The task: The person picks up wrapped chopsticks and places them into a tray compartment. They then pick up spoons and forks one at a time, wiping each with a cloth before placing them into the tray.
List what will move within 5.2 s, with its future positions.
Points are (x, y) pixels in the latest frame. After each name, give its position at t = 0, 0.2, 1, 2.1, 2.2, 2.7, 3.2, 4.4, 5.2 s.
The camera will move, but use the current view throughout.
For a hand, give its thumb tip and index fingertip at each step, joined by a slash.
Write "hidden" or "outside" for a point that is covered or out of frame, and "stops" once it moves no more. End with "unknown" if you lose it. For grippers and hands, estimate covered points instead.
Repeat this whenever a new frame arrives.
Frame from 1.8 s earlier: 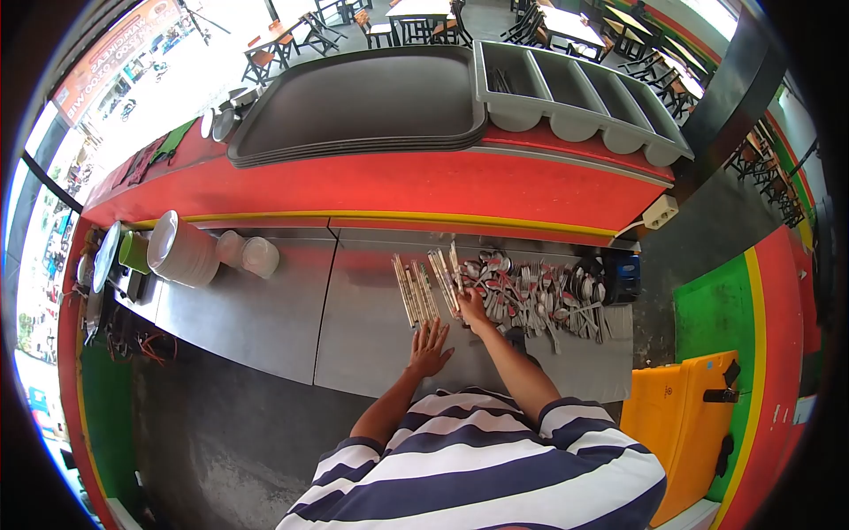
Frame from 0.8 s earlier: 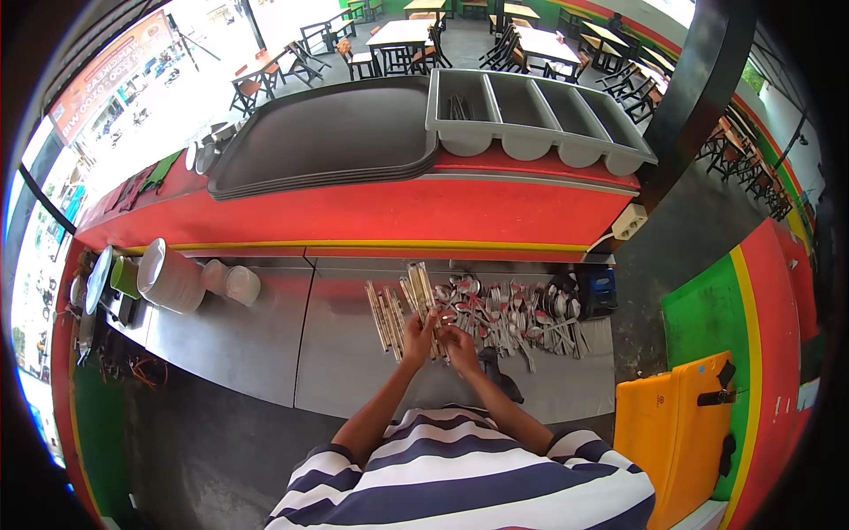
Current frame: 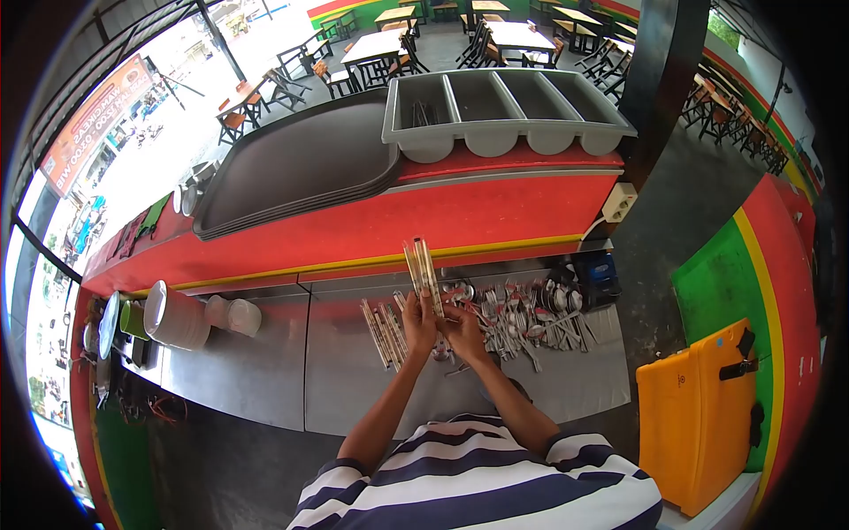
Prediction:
bundle of wrapped chopsticks: (424, 281) (424, 274) (404, 44) (417, 71) stops
left hand: (426, 291)/(429, 304) (428, 284)/(429, 295) (404, 53)/(408, 66) (417, 83)/(414, 94) stops
right hand: (436, 320)/(432, 313) (433, 311)/(430, 303) (412, 82)/(407, 73) (425, 103)/(430, 100) (425, 104)/(431, 100) (421, 101)/(431, 103) (423, 101)/(432, 103) (423, 101)/(430, 100) (429, 100)/(434, 95)

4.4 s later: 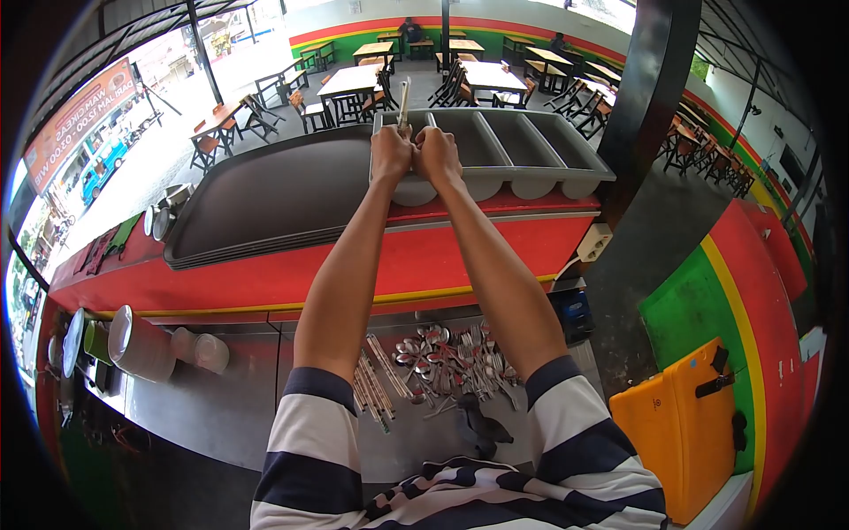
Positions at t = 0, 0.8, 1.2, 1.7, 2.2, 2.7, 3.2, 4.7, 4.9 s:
bundle of wrapped chopsticks: (405, 111) (402, 112) (398, 117) (399, 129) (400, 142) (401, 155) stops
bundle of green-printed wrapped chopsticks: (379, 379) (379, 379) (379, 379) (379, 379) (379, 379) (379, 379) (363, 375) (367, 383) (357, 363)
left hand: (408, 127)/(403, 134) (406, 124)/(400, 138) (409, 127)/(400, 138) (404, 131)/(398, 134) (400, 124)/(398, 122) (370, 424)/(370, 424) (362, 396)/(361, 394) (366, 391)/(381, 401) (355, 373)/(368, 382)
right hand: (413, 142)/(418, 141) (418, 141)/(422, 136) (413, 151)/(413, 145) (415, 147)/(414, 147) (411, 164)/(416, 164) (375, 328)/(382, 317) (368, 393)/(374, 379) (372, 408)/(366, 404) (369, 400)/(370, 386)

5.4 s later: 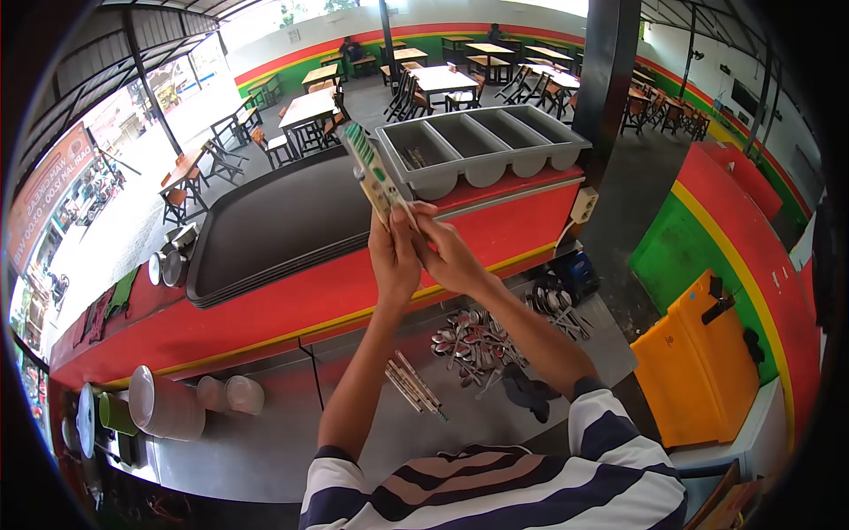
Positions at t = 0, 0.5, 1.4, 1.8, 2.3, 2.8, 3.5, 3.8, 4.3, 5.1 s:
bundle of green-printed wrapped chopsticks: (377, 179) (382, 80) (400, 115) (402, 111) (398, 115) (407, 118) (408, 121) hidden hidden hidden
left hand: (395, 209)/(412, 206) (396, 90)/(408, 96) (408, 124)/(410, 129) (410, 127)/(411, 130) (406, 126)/(401, 132) (417, 125)/(415, 134) (418, 120)/(413, 133) (414, 120)/(409, 133) (439, 132)/(434, 135) (398, 402)/(394, 402)
right hand: (409, 244)/(398, 217) (408, 115)/(402, 104) (418, 138)/(426, 139) (419, 142)/(423, 138) (419, 147)/(423, 139) (422, 144)/(421, 138) (419, 147)/(418, 141) (420, 147)/(422, 143) (436, 161)/(437, 160) (409, 405)/(416, 381)

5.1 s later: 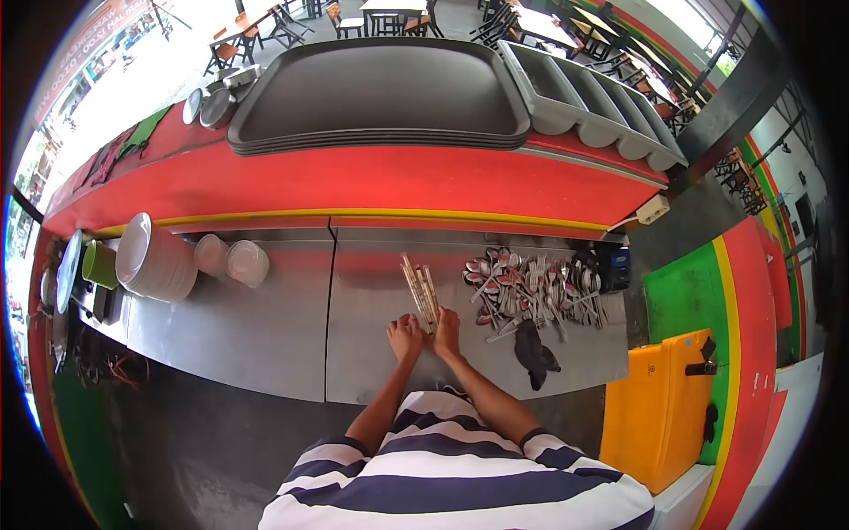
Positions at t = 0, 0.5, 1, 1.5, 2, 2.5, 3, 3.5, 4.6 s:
bundle of wrapped chopsticks: (422, 293) (419, 285) (418, 299) (444, 286) (540, 160) (631, 1) (560, 17) (536, 28) (538, 21)
left hand: (414, 317)/(408, 316) (425, 318)/(421, 314) (425, 318)/(420, 313) (452, 310)/(457, 311) (537, 198)/(542, 204) (638, 42)/(631, 44) (568, 29)/(562, 36) (549, 47)/(544, 55) (548, 41)/(548, 52)
right hand: (423, 325)/(441, 302) (427, 313)/(439, 306) (434, 329)/(439, 320) (446, 328)/(450, 315) (524, 222)/(528, 196) (602, 55)/(600, 36) (562, 48)/(558, 35) (544, 62)/(542, 67) (549, 60)/(548, 64)

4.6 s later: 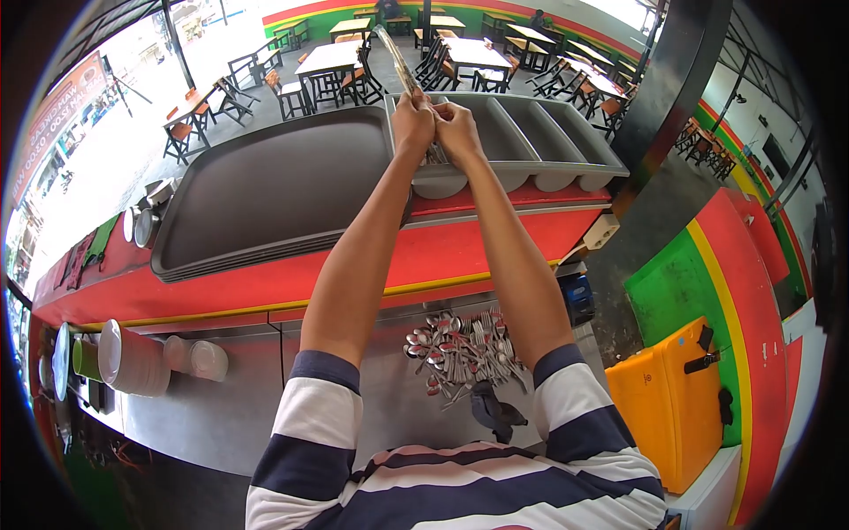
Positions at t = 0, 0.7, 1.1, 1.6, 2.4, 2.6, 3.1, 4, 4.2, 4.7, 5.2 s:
bundle of wrapped chopsticks: (402, 69) (399, 67) (409, 75) (405, 77) (417, 82) (402, 85) (404, 85) (426, 153) stops
left hand: (416, 89)/(423, 101) (411, 90)/(416, 100) (416, 91)/(418, 103) (414, 91)/(416, 106) (413, 90)/(418, 106) (412, 89)/(416, 104) (410, 88)/(419, 100) (412, 92)/(412, 96) (418, 86)/(423, 90) (423, 262)/(441, 261) (417, 386)/(410, 377)
right hand: (427, 109)/(430, 113) (426, 105)/(448, 98) (432, 108)/(438, 112) (439, 110)/(452, 119) (431, 114)/(434, 111) (435, 112)/(440, 108) (420, 119)/(420, 113) (439, 114)/(443, 110) (442, 119)/(445, 114) (457, 156)/(457, 150) (497, 430)/(511, 412)

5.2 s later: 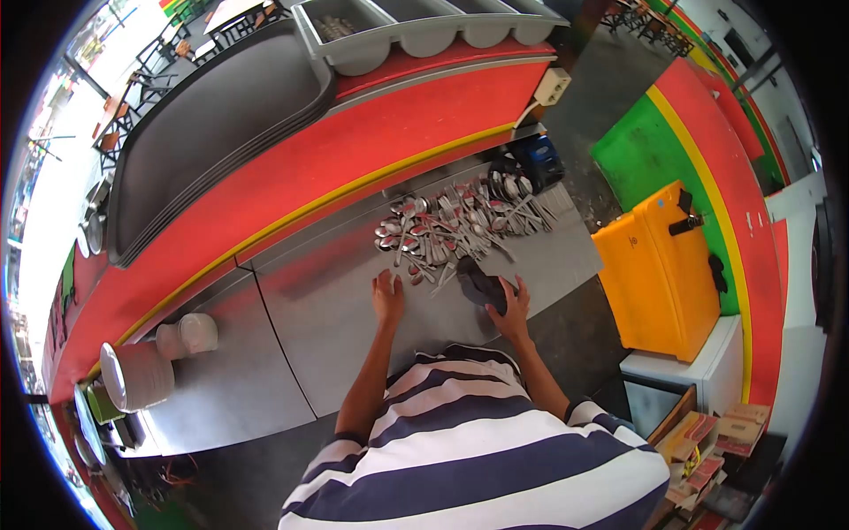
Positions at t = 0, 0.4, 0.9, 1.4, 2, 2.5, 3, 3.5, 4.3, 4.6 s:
dark grey cloth: (483, 288) (473, 291) (431, 331) (420, 317) (402, 340) (422, 322) (406, 338) (410, 325) (421, 330) (399, 347)
metal spoon: hidden (388, 257) (384, 280) (412, 334) (396, 301) (417, 318) (410, 309) (405, 325) (390, 325) (401, 328)
left hand: (398, 278)/(389, 271) (400, 266)/(393, 265) (396, 308)/(398, 312) (414, 346)/(410, 350) (399, 339)/(398, 341) (414, 347)/(412, 351) (398, 338)/(399, 342) (396, 339)/(400, 348) (375, 346)/(380, 365) (389, 344)/(392, 367)
right hand: (491, 305)/(500, 281) (481, 311)/(489, 299) (442, 335)/(445, 325) (419, 306)/(433, 302) (403, 329)/(406, 316) (422, 310)/(426, 305) (405, 325)/(406, 315) (413, 308)/(412, 304) (430, 311)/(421, 305) (400, 340)/(402, 325)

